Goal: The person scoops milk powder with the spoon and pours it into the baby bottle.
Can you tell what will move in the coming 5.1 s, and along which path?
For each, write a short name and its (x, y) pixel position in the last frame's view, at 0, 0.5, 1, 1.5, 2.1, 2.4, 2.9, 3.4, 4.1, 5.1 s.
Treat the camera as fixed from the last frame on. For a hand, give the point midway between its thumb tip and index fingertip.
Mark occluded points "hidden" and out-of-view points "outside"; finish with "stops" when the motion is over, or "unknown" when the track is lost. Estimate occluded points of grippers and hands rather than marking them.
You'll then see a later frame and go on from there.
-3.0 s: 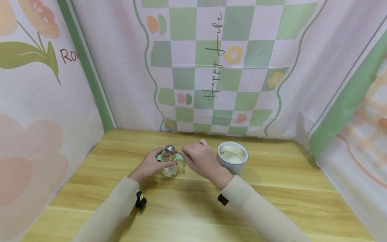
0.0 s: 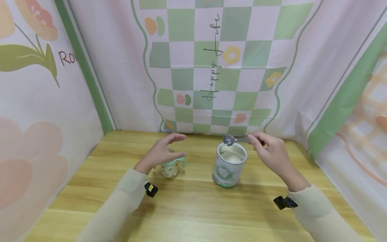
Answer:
metal measuring spoon: (239, 140) (241, 146) (239, 152) (239, 154) (235, 156) (233, 156) (228, 156) (232, 157) (238, 152) (238, 150)
left hand: (195, 146) (212, 146) (229, 153) (237, 152) (240, 156) stops
right hand: (258, 142) (257, 148) (253, 151) (250, 154) (243, 158) (242, 160) (238, 161) (244, 156) (253, 151) (252, 149)

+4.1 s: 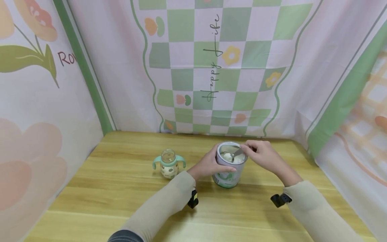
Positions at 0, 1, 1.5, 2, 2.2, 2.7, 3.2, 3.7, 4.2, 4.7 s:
metal measuring spoon: (238, 153) (238, 150) (240, 149) (240, 149) (241, 149) (241, 149) (240, 146) (235, 143) (229, 141) (220, 141)
left hand: (240, 156) (239, 156) (239, 156) (239, 156) (239, 156) (240, 156) (235, 154) (220, 148) (201, 145) (184, 148)
right hand: (253, 151) (252, 149) (257, 146) (258, 146) (258, 146) (259, 146) (258, 144) (255, 142) (249, 141) (240, 139)

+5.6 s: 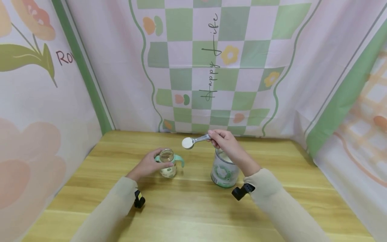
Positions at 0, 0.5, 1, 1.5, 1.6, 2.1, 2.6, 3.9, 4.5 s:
metal measuring spoon: (198, 140) (185, 139) (179, 141) (176, 147) (175, 149) (173, 152) stops
right hand: (217, 137) (203, 136) (197, 138) (190, 146) (189, 147) (185, 150) (183, 156) (184, 160) (186, 159)

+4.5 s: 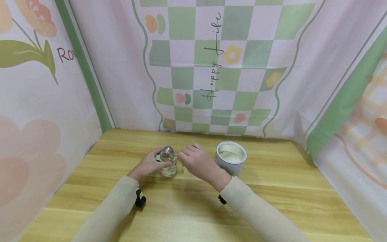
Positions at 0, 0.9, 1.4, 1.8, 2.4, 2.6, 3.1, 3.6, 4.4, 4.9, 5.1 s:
metal measuring spoon: (174, 153) (177, 149) (182, 144) (189, 141) (204, 139) (210, 139) (225, 140) (236, 143) (240, 149) (239, 154) (240, 154)
left hand: (180, 155) (179, 155) (180, 155) (180, 157) (180, 156) (180, 156) (180, 156) (181, 152) (204, 149) (222, 155) (228, 158)
right hand: (186, 159) (191, 152) (197, 146) (205, 142) (222, 139) (228, 138) (244, 139) (255, 143) (257, 149) (253, 152) (252, 152)

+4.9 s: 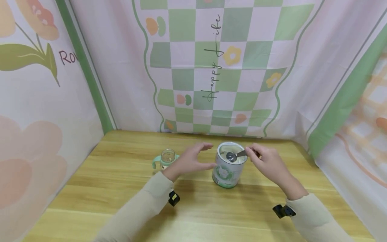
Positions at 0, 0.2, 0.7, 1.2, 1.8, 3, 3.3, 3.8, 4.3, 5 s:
metal measuring spoon: (240, 154) (241, 154) (240, 154) (237, 156) (233, 159) (228, 158) (229, 158) (232, 153) (235, 152) (238, 152)
left hand: (223, 155) (229, 158) (237, 157) stops
right hand: (253, 152) (253, 152) (251, 151) (247, 155) (243, 160) (238, 161) (240, 158) (245, 151) (252, 151) (254, 151)

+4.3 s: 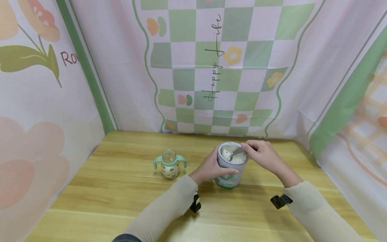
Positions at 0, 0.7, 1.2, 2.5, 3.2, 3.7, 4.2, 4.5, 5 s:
metal measuring spoon: (236, 152) (239, 152) (241, 151) (240, 148) (237, 146) (233, 144) (227, 143) (221, 143) (208, 141)
left hand: (241, 156) (240, 156) (241, 156) (240, 156) (231, 152) (216, 145) (193, 143) (184, 148) (182, 156)
right hand: (253, 150) (255, 150) (258, 149) (260, 146) (257, 145) (253, 144) (246, 143) (241, 143) (226, 142)

